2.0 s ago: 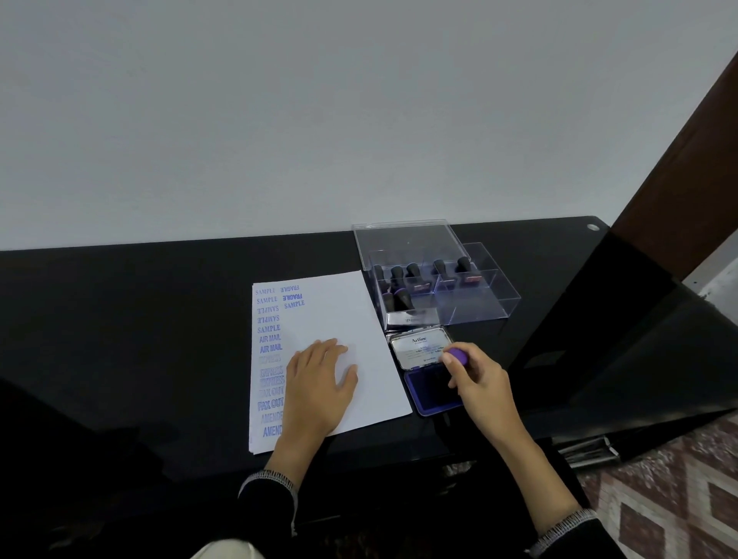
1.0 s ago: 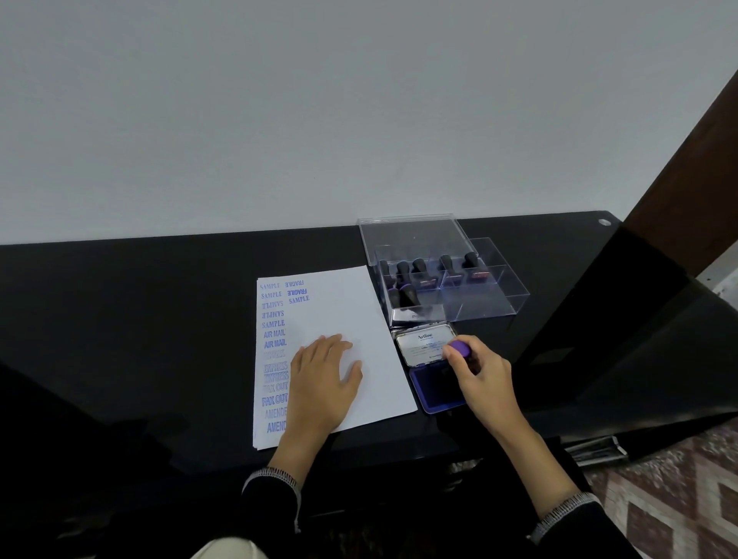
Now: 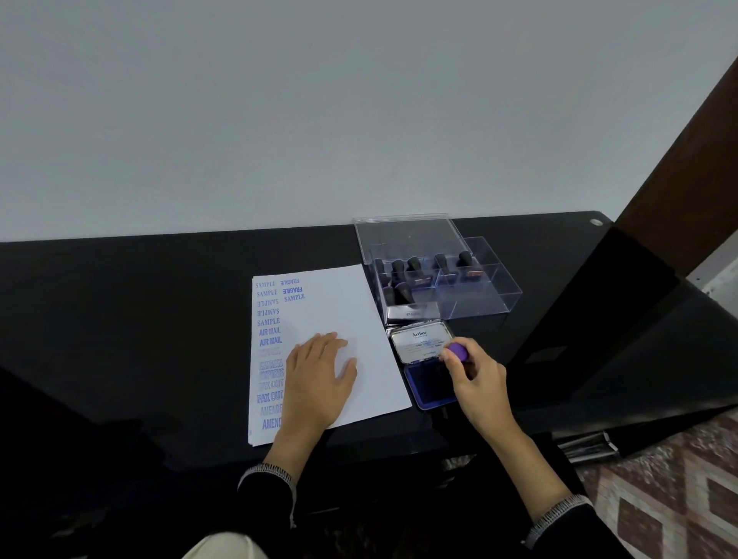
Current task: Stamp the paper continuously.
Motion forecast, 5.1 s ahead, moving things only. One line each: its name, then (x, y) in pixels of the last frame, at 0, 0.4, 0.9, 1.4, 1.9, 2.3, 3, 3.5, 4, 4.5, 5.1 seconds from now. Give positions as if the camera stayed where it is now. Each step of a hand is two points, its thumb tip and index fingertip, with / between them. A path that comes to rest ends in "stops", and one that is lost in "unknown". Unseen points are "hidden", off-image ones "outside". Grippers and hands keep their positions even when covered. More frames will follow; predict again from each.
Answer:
purple-topped black rubber stamp: (457, 355) (454, 357) (457, 354) (453, 356) (456, 356) (438, 341) (302, 287) (294, 292) stops
left hand: (350, 357)/(343, 340) (352, 357)/(344, 339) (296, 329)/(308, 314) (278, 342)/(267, 317) (278, 344)/(265, 324) (278, 341)/(266, 317) (280, 340)/(273, 308) stops
right hand: (444, 351)/(443, 349) (442, 353)/(442, 348) (444, 348)/(443, 347) (443, 351)/(442, 345) (445, 351)/(443, 348) (424, 334)/(426, 333) (292, 284)/(298, 279) (283, 289)/(290, 282) stops

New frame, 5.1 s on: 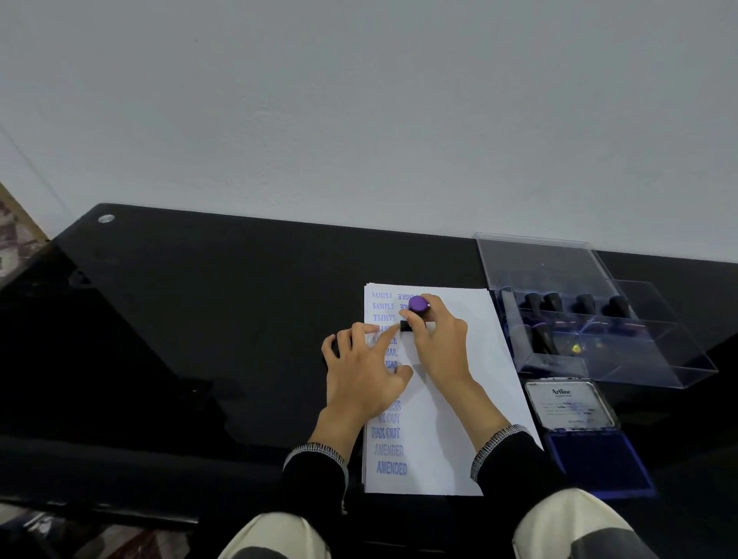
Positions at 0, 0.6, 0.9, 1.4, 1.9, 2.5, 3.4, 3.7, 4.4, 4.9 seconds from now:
left hand: (403, 360)/(392, 320) (396, 367)/(374, 317) (397, 365)/(373, 316) (394, 366)/(363, 320) (395, 361)/(362, 310) stops

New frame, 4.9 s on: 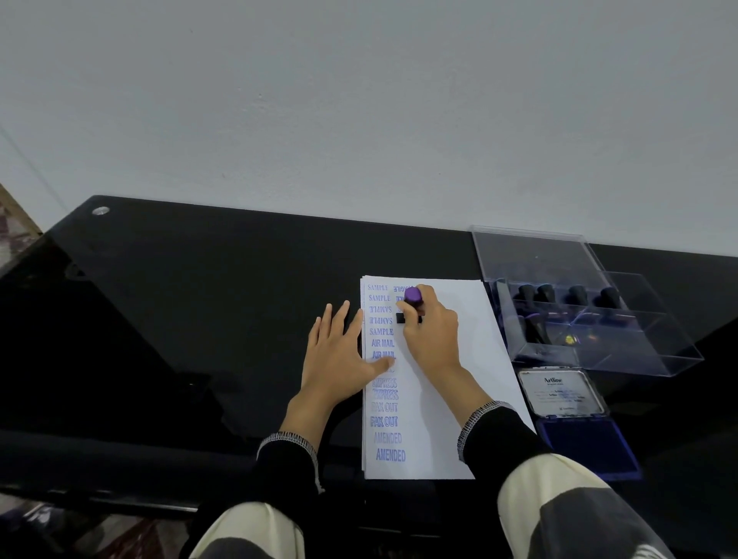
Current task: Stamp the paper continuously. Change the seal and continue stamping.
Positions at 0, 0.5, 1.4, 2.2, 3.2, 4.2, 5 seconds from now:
purple-topped black rubber stamp: (412, 305) (413, 305) (454, 305) (615, 322) (593, 309) hidden hidden
purple-topped black rubber stamp: (536, 331) (536, 331) (536, 331) (536, 331) (536, 331) (536, 331) (551, 323)
left hand: (392, 351)/(359, 301) (392, 351)/(360, 300) (390, 350)/(360, 303) (461, 359)/(471, 350) (461, 366)/(458, 354) stops
right hand: (401, 304)/(410, 292) (400, 303)/(407, 294) (454, 293)/(457, 292) (608, 314)/(621, 308) (577, 307)/(593, 297) (581, 325)/(578, 312) (551, 303)/(569, 316)

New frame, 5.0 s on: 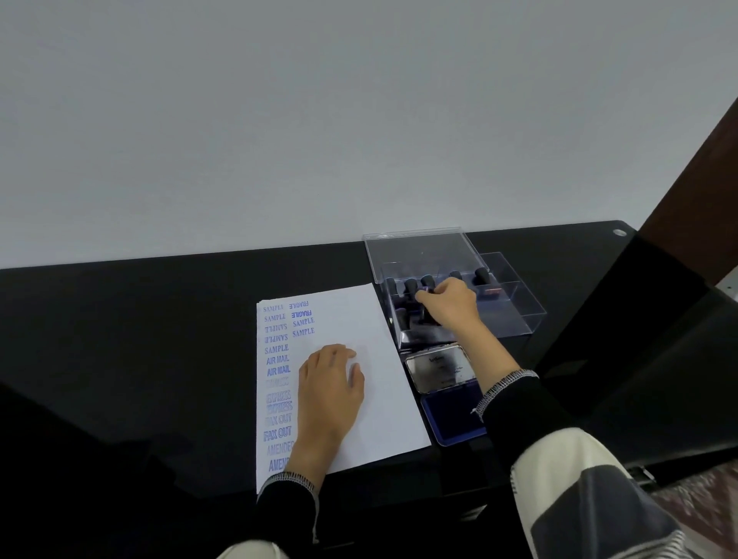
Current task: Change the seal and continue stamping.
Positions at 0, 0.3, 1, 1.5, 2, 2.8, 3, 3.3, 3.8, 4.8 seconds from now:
purple-topped black rubber stamp: (424, 309) (458, 303) (476, 379) (474, 387) (474, 388) (484, 381) (478, 380) (478, 384) (470, 371) (477, 389)
left hand: (354, 364)/(353, 354) (354, 363)/(361, 354) (447, 445)/(425, 378) stops
right hand: (420, 292)/(434, 300) (461, 295)/(463, 283) (466, 385)/(465, 367) (465, 394)/(466, 369) (472, 399)/(467, 374) (467, 383)/(474, 369) (460, 384)/(470, 376) (460, 377)/(471, 378) (455, 368)/(457, 366) (466, 386)/(466, 388)

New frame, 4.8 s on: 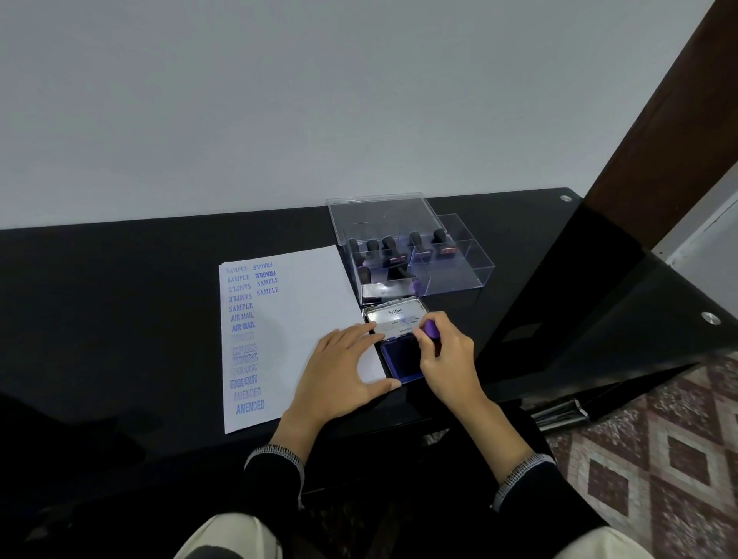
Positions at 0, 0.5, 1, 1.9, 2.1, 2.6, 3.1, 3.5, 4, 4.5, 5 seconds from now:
purple-topped black rubber stamp: (430, 332) (429, 330) (420, 316) (425, 323) (428, 329) (421, 321) (425, 324) (424, 323) (421, 320) (426, 329) (390, 317)
left hand: (401, 378)/(384, 327) (400, 378)/(384, 327) (401, 378)/(385, 328) (274, 330)/(227, 317) (274, 330)/(228, 318) (273, 331)/(226, 317) (274, 330)/(228, 317) (274, 329)/(228, 315) (273, 330)/(227, 315) (273, 330)/(227, 316) (267, 325)/(226, 313)
right hand: (420, 330)/(420, 332) (419, 327)/(419, 328) (410, 315)/(412, 317) (416, 321)/(416, 321) (418, 328)/(419, 329) (412, 322)/(415, 324) (417, 324)/(418, 325) (415, 324)/(417, 325) (413, 320)/(416, 321) (417, 328)/(419, 331) (383, 308)/(383, 311)

